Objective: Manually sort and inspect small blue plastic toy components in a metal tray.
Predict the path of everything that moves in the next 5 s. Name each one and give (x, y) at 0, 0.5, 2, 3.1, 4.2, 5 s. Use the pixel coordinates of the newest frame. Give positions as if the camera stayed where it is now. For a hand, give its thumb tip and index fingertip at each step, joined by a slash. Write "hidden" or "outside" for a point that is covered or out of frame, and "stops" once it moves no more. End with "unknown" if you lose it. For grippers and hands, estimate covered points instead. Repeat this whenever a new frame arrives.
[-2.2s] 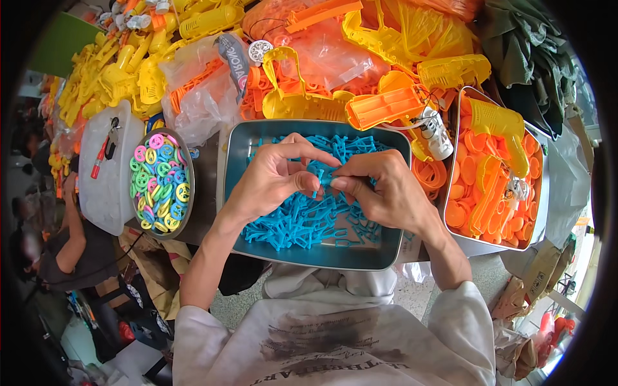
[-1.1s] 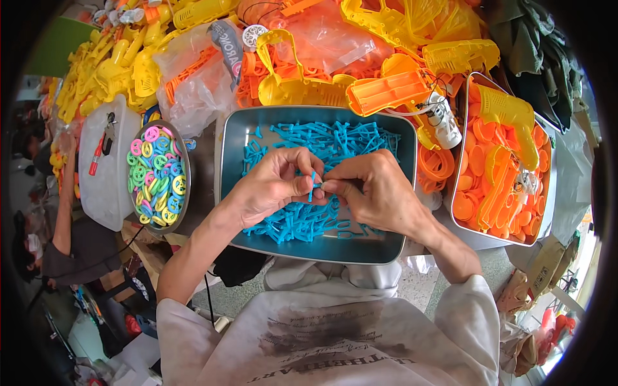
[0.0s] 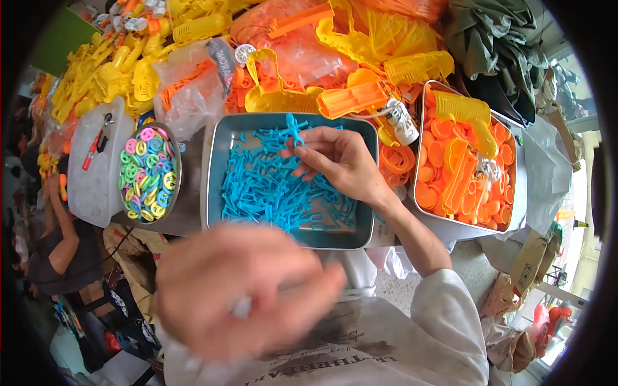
blue plastic toy bicycle frame: (294, 131) (306, 116) (289, 148) (301, 142) (314, 129) (314, 148)
green toy wheel: hidden hidden hidden hidden (268, 129) (287, 132)
left hand: (278, 282)/(303, 269) outside/(471, 370) (271, 147)/(277, 140) (223, 160)/(222, 149) (254, 135)/(254, 125) (279, 130)/(277, 127)
right hand: (294, 149)/(284, 145) (307, 137)/(297, 129) (297, 152)/(297, 132) (292, 155)/(293, 149) (301, 136)/(304, 131) (307, 125)/(305, 127)

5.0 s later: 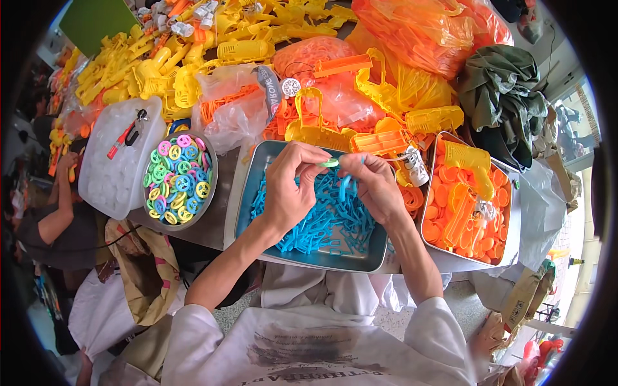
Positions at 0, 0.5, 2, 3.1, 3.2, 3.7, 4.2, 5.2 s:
blue plastic toy bicycle frame: (346, 181) (327, 164) (323, 173) (323, 175) (325, 175) (328, 167) (330, 164) hidden
green toy wheel: (328, 164) (321, 152) (320, 160) (321, 163) (322, 163) (324, 158) (327, 151) (327, 158)
left hand: (321, 162)/(321, 159) (319, 153)/(315, 146) (319, 159)/(315, 159) (318, 162)/(315, 162) (319, 164)/(316, 164) (320, 160)/(318, 158) (323, 165)/(328, 136) (322, 169)/(330, 142)
right hand: (344, 161)/(340, 162) (334, 166)/(328, 160) (330, 175)/(328, 173) (329, 173)/(326, 173) (331, 170)/(326, 170) (332, 167)/(334, 163) (336, 167)/(340, 158) (336, 171)/(339, 160)

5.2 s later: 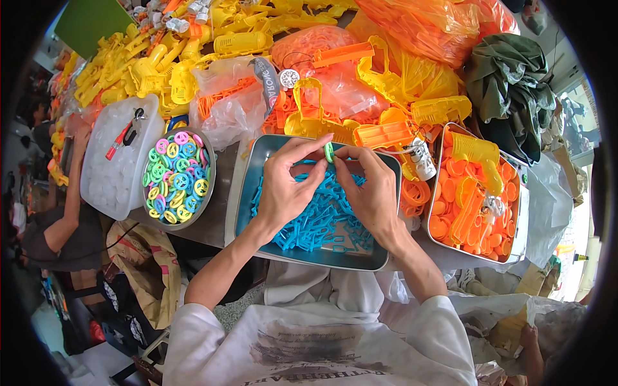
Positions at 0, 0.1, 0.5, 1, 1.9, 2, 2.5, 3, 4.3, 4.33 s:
left hand: (324, 164)/(332, 135) (324, 165)/(331, 135) (326, 164)/(332, 137) (327, 163)/(332, 137) (328, 166)/(333, 142) (331, 166)/(335, 142) (330, 166)/(342, 142) (340, 172)/(343, 150) (334, 174)/(333, 147) (334, 174)/(333, 148)

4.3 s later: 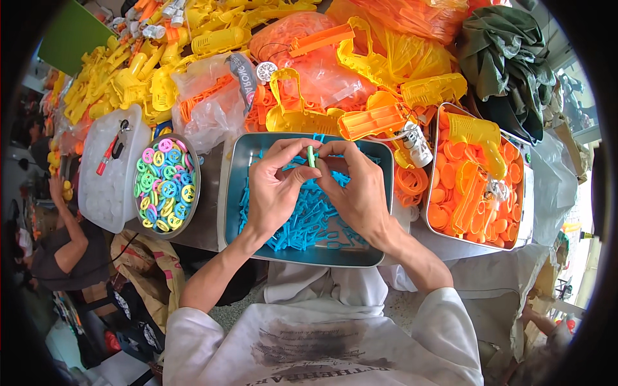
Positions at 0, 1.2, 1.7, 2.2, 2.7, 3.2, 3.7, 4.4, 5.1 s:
blue plastic toy bicycle frame: (318, 154) (309, 139) (313, 153) (325, 145) (327, 145) (332, 130) (322, 139) (305, 164) (315, 161)
green toy wheel: (311, 156) (299, 148) (295, 143) (308, 154) (305, 147) (319, 117) (303, 128) (293, 183) hidden
green toy wheel: hidden hidden hidden hidden hidden (313, 154) (305, 158) (277, 156) (291, 151)
left hand: (320, 168)/(317, 140) (312, 157)/(302, 131) (293, 144)/(294, 136) (297, 166)/(293, 149) (170, 166)/(165, 157) (316, 163)/(315, 146) (305, 160)/(312, 149) (293, 159)/(291, 155) (300, 152)/(297, 133)
right hand: (318, 168)/(325, 153) (318, 165)/(313, 147) (309, 172)/(319, 137) (327, 151)/(324, 132) (326, 148)/(327, 140) (337, 134)/(335, 121) (323, 151)/(319, 127) (305, 178)/(313, 146) (322, 168)/(325, 158)

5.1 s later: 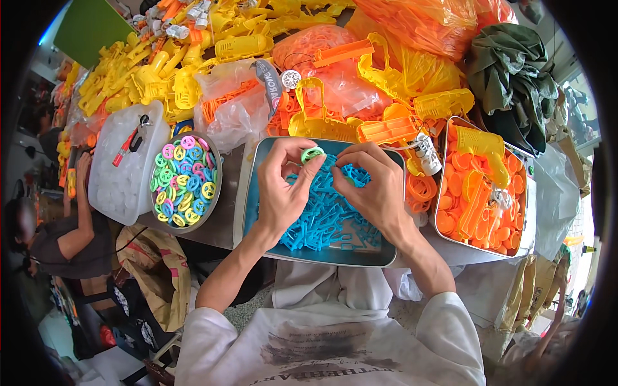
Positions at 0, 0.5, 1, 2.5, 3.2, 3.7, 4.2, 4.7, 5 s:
blue plastic toy bicycle frame: (333, 166) (338, 166) (336, 166) (337, 166) (335, 170) (333, 173) (333, 175) stops
green toy wheel: (312, 154) (333, 160) (323, 158) (331, 155) (328, 155) (327, 157) stops
left hand: (320, 156)/(318, 138) (326, 166)/(332, 145) (319, 159)/(321, 147) (327, 165)/(335, 140) (326, 168)/(333, 135) (324, 168)/(329, 138) (323, 170)/(329, 141) (323, 168)/(331, 150) (323, 170)/(330, 145)
right hand: (339, 173)/(343, 163) (341, 173)/(351, 166) (337, 175)/(348, 164) (337, 168)/(349, 152) (340, 165)/(340, 154) (339, 169)/(338, 155) stops

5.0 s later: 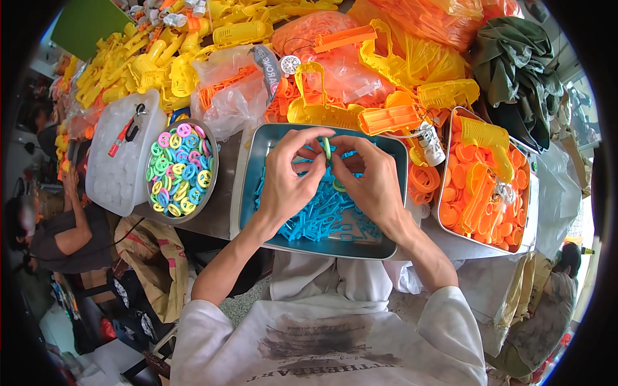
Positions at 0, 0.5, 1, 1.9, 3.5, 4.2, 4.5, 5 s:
blue plastic toy bicycle frame: (331, 167) (334, 166) (332, 166) (335, 163) (336, 150) (328, 144) (337, 135) (341, 142)
green toy wheel: (338, 184) (340, 183) (338, 181) (340, 185) (355, 154) (346, 136) (331, 113) (323, 131)
green toy wheel: (327, 148) (330, 148) (330, 147) (332, 148) (317, 147) (311, 139) (313, 140) (341, 164)
left hand: (323, 158)/(330, 132) (325, 156)/(333, 134) (327, 155)/(333, 132) (327, 157)/(332, 128) (322, 149)/(323, 136) (316, 140)/(317, 135) (313, 140)/(318, 138) (339, 165)/(341, 157)
right hand: (336, 160)/(336, 146) (337, 157)/(340, 147) (337, 161)/(341, 146) (340, 158)/(342, 142) (338, 158)/(346, 126) (339, 155)/(349, 127) (343, 152)/(350, 123) (345, 145)/(344, 131)

